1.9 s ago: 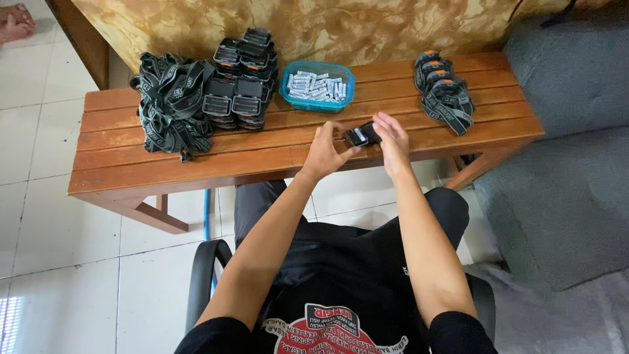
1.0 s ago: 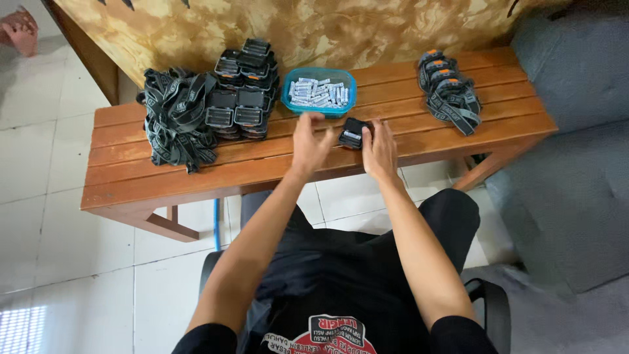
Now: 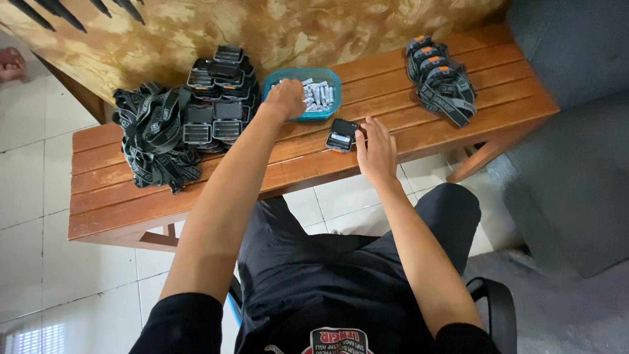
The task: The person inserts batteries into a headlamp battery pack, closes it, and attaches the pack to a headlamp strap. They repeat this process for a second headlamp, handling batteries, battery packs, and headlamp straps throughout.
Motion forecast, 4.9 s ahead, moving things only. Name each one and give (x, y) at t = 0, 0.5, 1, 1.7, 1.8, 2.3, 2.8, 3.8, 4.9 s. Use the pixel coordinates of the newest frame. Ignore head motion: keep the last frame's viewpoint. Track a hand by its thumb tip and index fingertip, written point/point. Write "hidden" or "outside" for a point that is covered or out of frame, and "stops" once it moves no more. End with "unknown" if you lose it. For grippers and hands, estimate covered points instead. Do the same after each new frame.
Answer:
white AAA battery: hidden hidden hidden hidden hidden hidden (325, 124) (366, 134) (336, 140)
left hand: (304, 103)/(297, 97) (303, 106)/(295, 99) (301, 104)/(297, 100) (302, 107)/(296, 98) (303, 108)/(293, 98) (302, 104)/(297, 99) (330, 128)/(328, 118) (343, 148)/(325, 140) (345, 158)/(334, 130)
right hand: (358, 131)/(361, 127) (356, 132)/(360, 128) (356, 133)/(360, 128) (357, 132)/(360, 128) (357, 133)/(360, 127) (357, 133)/(360, 128) (366, 131)/(368, 125) (374, 132)/(371, 130) (342, 149)/(340, 139)

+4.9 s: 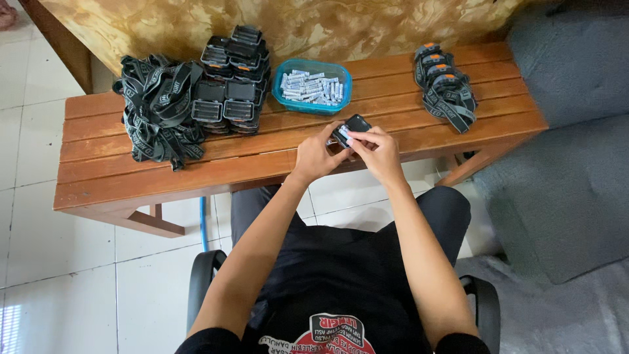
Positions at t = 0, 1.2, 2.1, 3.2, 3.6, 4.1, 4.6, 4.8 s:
black headlamp body with hinged battery cover: (350, 131) (346, 135) (343, 129) (331, 120) (325, 117) (314, 114) (324, 117) (324, 116)
white AAA battery: (345, 133) (338, 140) (339, 139) (333, 128) (328, 125) (316, 122) (325, 125) (325, 125)
left hand: (352, 152)/(343, 123) (351, 153)/(343, 125) (337, 130)/(332, 134) (328, 124)/(326, 127) (323, 124)/(323, 125) (317, 121)/(313, 119) (318, 122)/(318, 116) (320, 123)/(319, 117)
right hand: (350, 142)/(349, 132) (349, 139)/(363, 127) (343, 136)/(349, 122) (322, 150)/(321, 142) (318, 145)/(321, 144) (333, 143)/(337, 140) (343, 138)/(341, 131) (354, 133)/(346, 131)

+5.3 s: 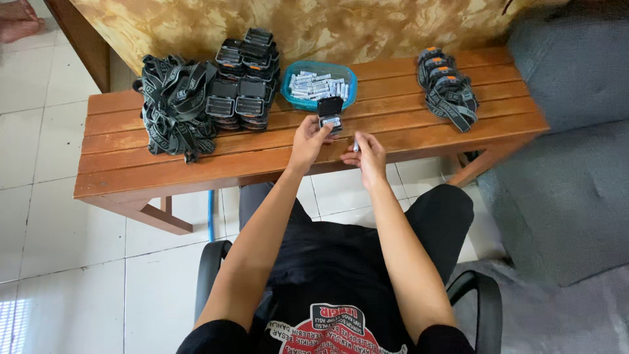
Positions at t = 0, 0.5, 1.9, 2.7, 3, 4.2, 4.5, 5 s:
black headlamp body with hinged battery cover: (330, 115) (327, 117) (327, 125) (331, 127) (336, 126) (341, 127) stops
white AAA battery: (356, 146) (345, 141) (338, 135) hidden hidden hidden hidden hidden
left hand: (331, 123)/(326, 118) (328, 123)/(323, 116) (329, 129)/(327, 126) (342, 132)/(334, 131) stops
right hand: (358, 133)/(355, 135) (338, 144)/(345, 130) (331, 143)/(347, 120) (336, 142)/(344, 127) (339, 141)/(346, 130) (345, 134)/(341, 135) stops

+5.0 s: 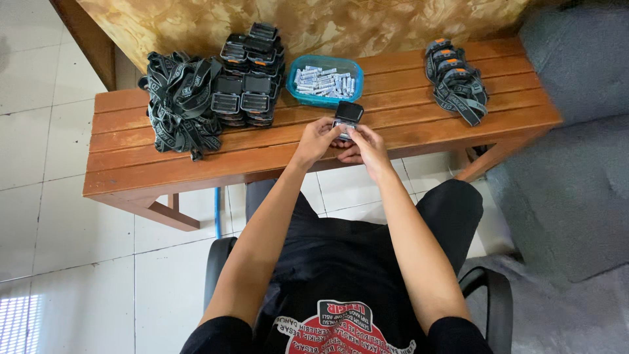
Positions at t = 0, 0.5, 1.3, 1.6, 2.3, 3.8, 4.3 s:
black headlamp body with hinged battery cover: (347, 121) (352, 129) (352, 133) (354, 132) (353, 122) stops
gray and black lettered headlamp strap: hidden hidden hidden hidden hidden (169, 55) (167, 34)
left hand: (344, 127)/(343, 124) (345, 124)/(349, 127) (344, 121)/(342, 125) (349, 131)/(347, 119) (344, 133)/(341, 114) (158, 51)/(157, 44) (165, 29)/(152, 18)
right hand: (348, 128)/(346, 128) (365, 125)/(362, 128) (343, 143)/(354, 121) (348, 140)/(353, 123) (353, 138)/(351, 115) (355, 154)/(360, 136) (356, 154)/(360, 136)

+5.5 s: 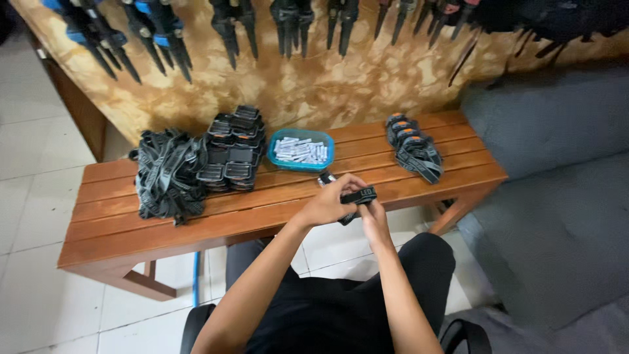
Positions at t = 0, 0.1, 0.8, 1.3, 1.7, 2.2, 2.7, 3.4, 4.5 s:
gray and black lettered headlamp strap: (358, 200) (359, 202) (350, 204) (356, 235) (358, 230) (356, 239) (384, 241) stops
left hand: (358, 208)/(367, 184) (360, 207)/(364, 181) (307, 198)/(310, 191) (348, 229)/(350, 219) (367, 240)/(370, 210) (367, 242)/(367, 233) (353, 244)/(342, 240) (338, 237)/(334, 222) (351, 225)/(372, 241)
right hand: (357, 203)/(354, 192) (372, 195)/(367, 193) (382, 226)/(391, 217) (378, 252)/(376, 228) (385, 236)/(388, 228) (392, 269)/(382, 213) (424, 248)/(431, 239) (418, 257)/(410, 223) (417, 225)/(416, 220)

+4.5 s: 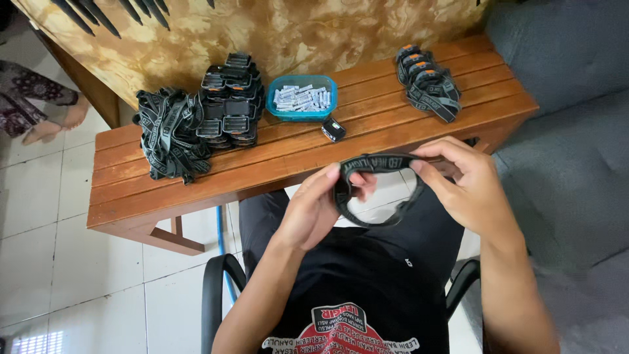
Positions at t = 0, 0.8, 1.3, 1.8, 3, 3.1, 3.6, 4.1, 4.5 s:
gray and black lettered headlamp strap: (379, 183) (369, 182) (390, 177) (396, 174) (381, 177) (379, 181) (375, 179) (360, 182) (382, 185)
left hand: (338, 169)/(362, 184) (305, 165)/(305, 182) (336, 169)/(332, 161) (346, 164)/(343, 160) (387, 191)/(391, 158) (387, 200)/(390, 164) (380, 194)/(383, 160) (380, 195)/(383, 163) (359, 201)/(359, 174)
right hand: (414, 165)/(412, 159) (421, 168)/(400, 155) (460, 204)/(441, 212) (460, 193)/(449, 174) (393, 178)/(395, 160) (395, 183)/(397, 169) (410, 175)/(411, 173) (390, 188)/(386, 156) (425, 185)/(425, 162)

